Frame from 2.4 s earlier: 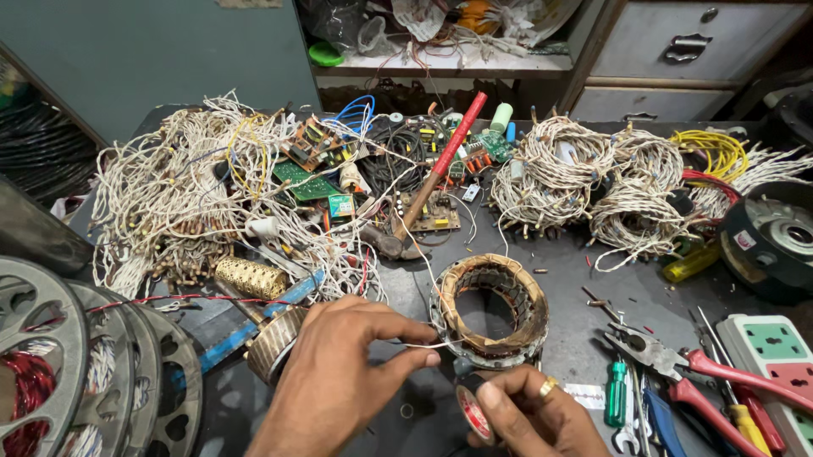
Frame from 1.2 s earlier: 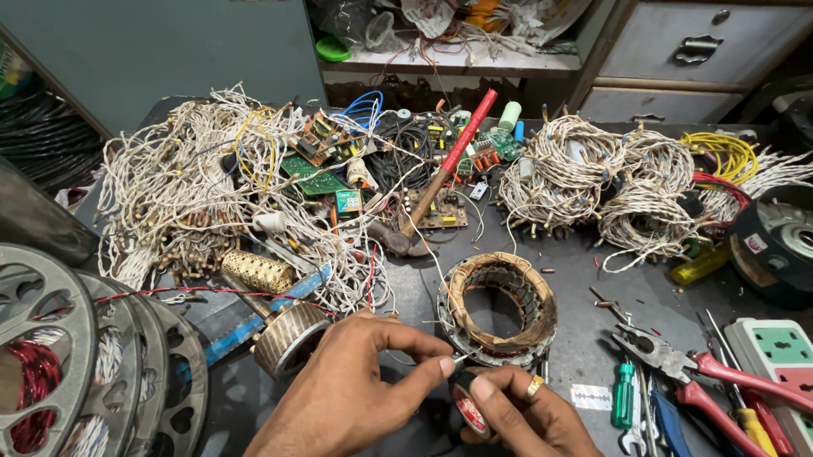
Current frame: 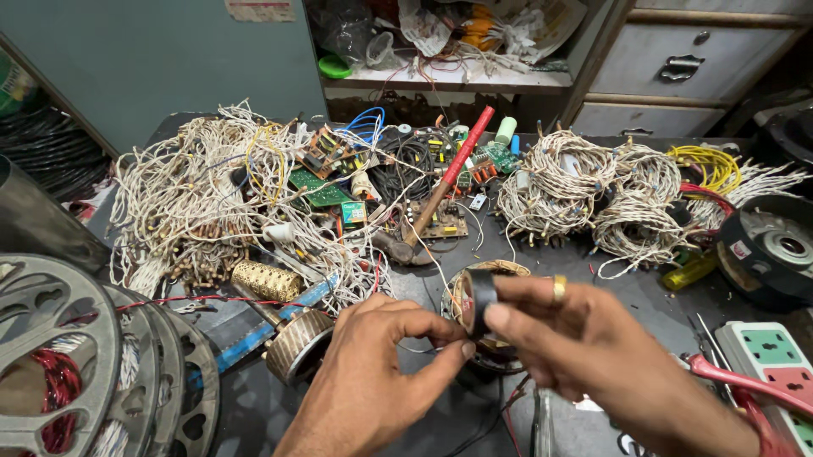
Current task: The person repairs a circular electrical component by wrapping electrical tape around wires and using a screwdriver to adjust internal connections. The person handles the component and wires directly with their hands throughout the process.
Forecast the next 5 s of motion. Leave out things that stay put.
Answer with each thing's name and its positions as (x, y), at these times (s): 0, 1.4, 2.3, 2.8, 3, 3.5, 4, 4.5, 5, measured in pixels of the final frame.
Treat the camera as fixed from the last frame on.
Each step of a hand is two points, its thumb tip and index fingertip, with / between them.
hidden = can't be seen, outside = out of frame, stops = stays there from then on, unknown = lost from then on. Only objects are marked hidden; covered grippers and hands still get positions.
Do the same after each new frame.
black electrical tape roll: (476, 303) (464, 358) (495, 305) (473, 295) (467, 300) (476, 322) (492, 346) (486, 351) (493, 360)
white stator lead wire: (419, 350) (412, 329) (423, 335) (429, 338) (428, 338) (426, 336) (436, 333) (431, 328) (431, 328)
left hand: (457, 357)/(448, 343) (454, 321)/(446, 316) (458, 338)/(459, 326) (459, 330)/(450, 321) (456, 330)/(444, 324) (462, 321)/(452, 311) (471, 316)/(459, 309) (475, 323)/(472, 319) (467, 318)/(462, 316)
right hand: (503, 323)/(490, 309) (484, 362)/(474, 372) (530, 333)/(505, 307) (493, 378)/(485, 352) (502, 373)/(485, 325) (479, 355)/(479, 345) (512, 350)/(504, 361) (509, 359)/(500, 359) (529, 351)/(517, 366)

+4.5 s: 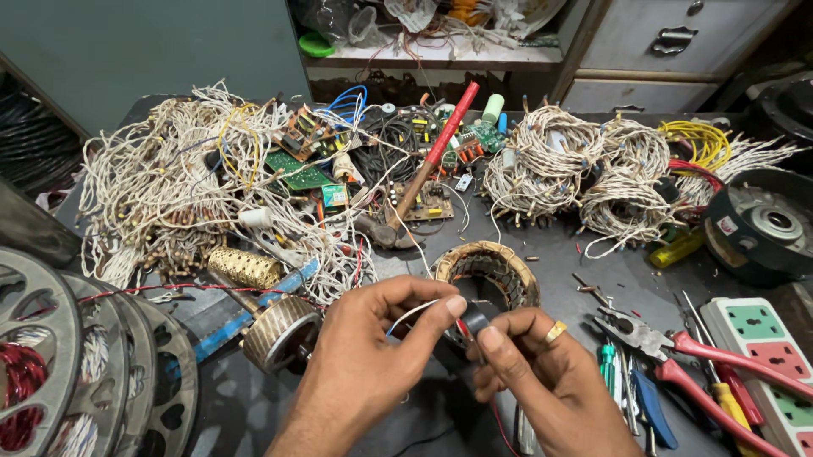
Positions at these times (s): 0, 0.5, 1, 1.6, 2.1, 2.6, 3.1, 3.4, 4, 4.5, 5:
black electrical tape roll: (471, 334) (479, 343) (491, 296) (464, 292) (471, 317) (501, 335) (488, 285) (482, 295) (486, 317) (487, 338) (521, 279)
white stator lead wire: (412, 312) (411, 313) (414, 323) (417, 334) (413, 327) (431, 318) (435, 328) (430, 327) (435, 318) (438, 317) (442, 317)
left hand: (455, 306)/(454, 303) (447, 301)/(443, 299) (458, 336)/(458, 321) (454, 317)/(452, 312) (452, 307)/(443, 300) (450, 310)/(446, 298) (465, 318)/(462, 307) (468, 312)/(464, 304) (467, 303)/(468, 287) (461, 301)/(458, 288) (480, 316)/(476, 297)
right hand: (494, 342)/(485, 342) (515, 333)/(504, 349) (533, 292)/(525, 251) (484, 363)/(485, 317) (480, 344)/(483, 332) (543, 318)/(543, 356) (537, 302)/(532, 298) (491, 354)/(496, 309) (497, 340)/(484, 322) (524, 327)/(499, 343) (586, 288)/(548, 274)

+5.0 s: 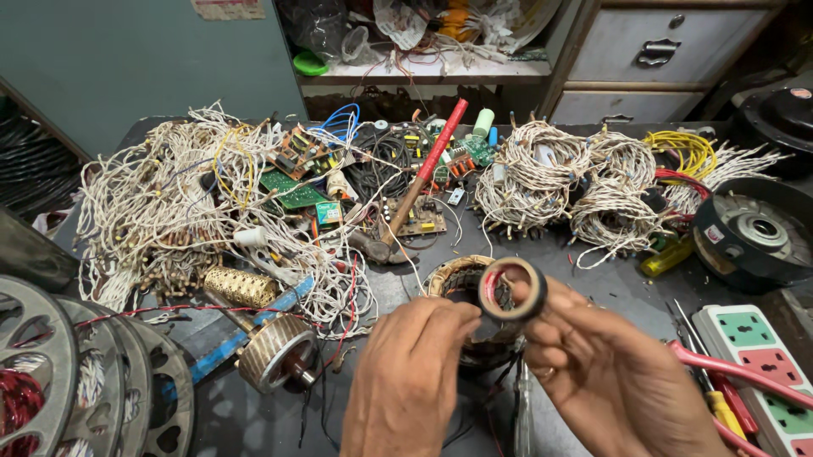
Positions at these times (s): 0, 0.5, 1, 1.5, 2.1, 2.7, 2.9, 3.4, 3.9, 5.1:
black electrical tape roll: (512, 291) (480, 276) (474, 287) (483, 336) (518, 289) (481, 312) (480, 328) (487, 340) (494, 353) (504, 393)
white stator lead wire: (434, 331) (438, 330) (436, 341) (435, 316) (326, 365) (437, 320) (434, 321) (432, 341) (440, 337) (443, 358)
left hand: (472, 329)/(467, 310) (469, 316)/(459, 310) (473, 311)/(469, 313) (456, 311)/(445, 305) (471, 324)/(466, 309) (463, 313)/(457, 307) (461, 313)/(454, 310) (457, 325)/(449, 286) (476, 322)/(465, 320) (487, 343)/(476, 353)
right hand: (575, 299)/(538, 285) (505, 355)/(501, 332) (482, 342)/(483, 296) (508, 347)/(503, 349) (576, 277)/(544, 288) (512, 350)/(507, 323) (494, 347)/(494, 336) (508, 353)/(494, 333) (508, 363)/(496, 344) (575, 405)/(583, 387)

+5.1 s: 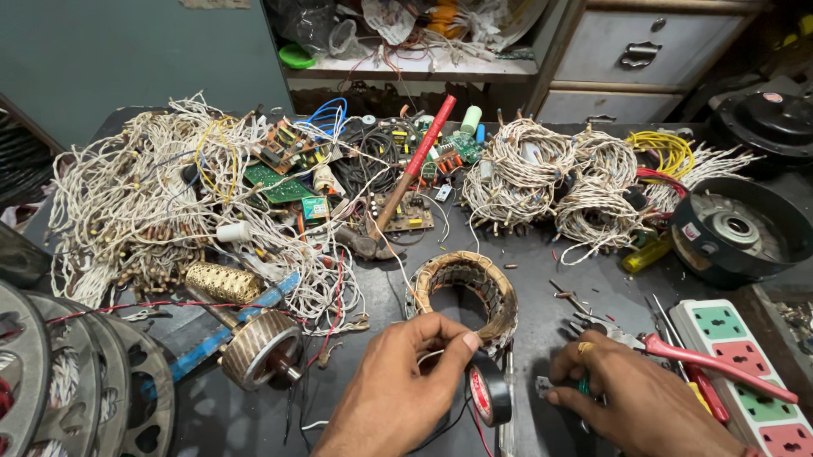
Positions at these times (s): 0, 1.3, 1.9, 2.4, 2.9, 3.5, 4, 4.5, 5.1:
white stator lead wire: (429, 355) (426, 359) (425, 358) (428, 355) (427, 357) (429, 354) (429, 352) (422, 342) (433, 377)
razor blade: (544, 387) (555, 394) (555, 400) (572, 437) hidden hidden hidden hidden hidden
left hand: (473, 340)/(463, 350) (470, 347)/(467, 354) (471, 346)/(466, 353) (470, 349)/(463, 357) (475, 346)/(468, 354) (475, 344)/(469, 353) (475, 343)/(467, 351) (474, 330)/(470, 319) (486, 408)/(501, 373)
right hand: (559, 402)/(567, 384) (570, 418)/(575, 389) (573, 421)/(578, 407) outside/(553, 424) outside outside outside/(556, 447) (483, 430)/(485, 422) (526, 450)/(528, 442)

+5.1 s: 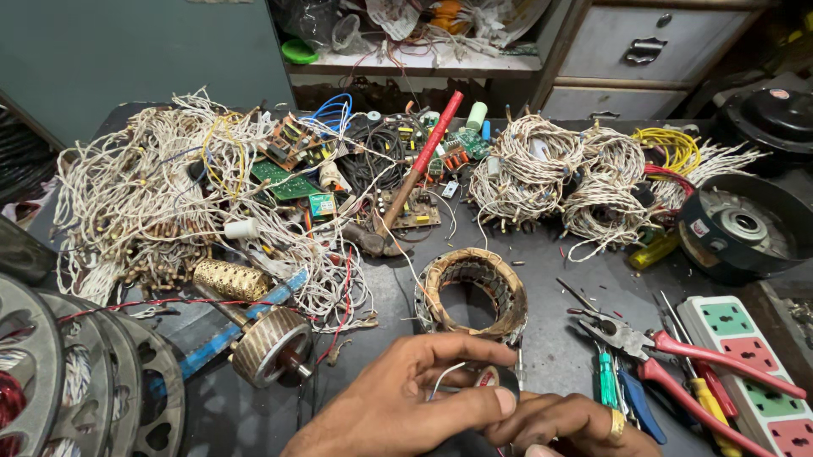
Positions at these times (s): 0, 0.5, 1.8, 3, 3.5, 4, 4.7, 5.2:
black electrical tape roll: (498, 385) (492, 380) (489, 394) (485, 392) (485, 396) (482, 399) (478, 402) (488, 396)
white stator lead wire: (446, 373) (435, 351) (438, 365) (436, 358) (433, 360) (426, 369) (438, 368) (448, 366)
left hand: (501, 404)/(513, 369) (510, 415)/(498, 352) (513, 408)/(476, 384) (511, 418)/(502, 348) (506, 425)/(494, 350) (503, 420)/(502, 370) (505, 430)/(483, 357) (515, 421)/(491, 352)
right hand: (536, 445)/(538, 438) (599, 380)/(595, 371) (538, 385)/(537, 357) (515, 382)/(505, 350) (525, 387)/(518, 363) (548, 392)/(553, 368) (551, 395)/(560, 367) (531, 410)/(525, 405)

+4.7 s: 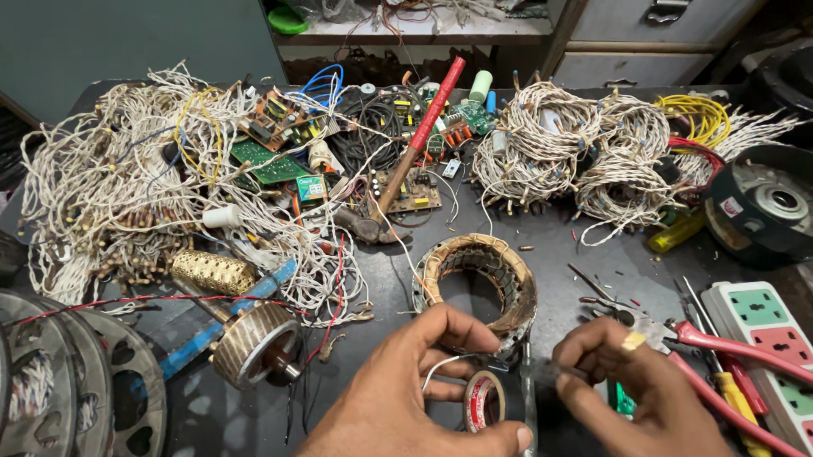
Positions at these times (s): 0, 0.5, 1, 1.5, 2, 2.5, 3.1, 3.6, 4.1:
black electrical tape roll: (484, 402) (495, 390) (508, 398) (505, 384) (507, 376) (508, 403) (521, 399) (526, 404) (530, 389)
white stator lead wire: (440, 364) (451, 361) (448, 379) (456, 368) (464, 357) (449, 370) (464, 394) (464, 390) (464, 385)
left hand: (514, 437)/(489, 351) (526, 425)/(498, 345) (490, 356)/(490, 354) (491, 340)/(483, 344) (492, 331)/(483, 341) (493, 342)/(488, 345) (530, 446)/(511, 353) (468, 360)/(504, 359) (548, 424)/(522, 338)
right hand: (562, 387)/(572, 358) (540, 402)/(534, 396) (532, 407)/(530, 396) (529, 388)/(518, 365) (508, 386)/(507, 362) (525, 387)/(531, 372) (550, 375)/(548, 370) (547, 377)/(529, 373) (562, 392)/(538, 379)

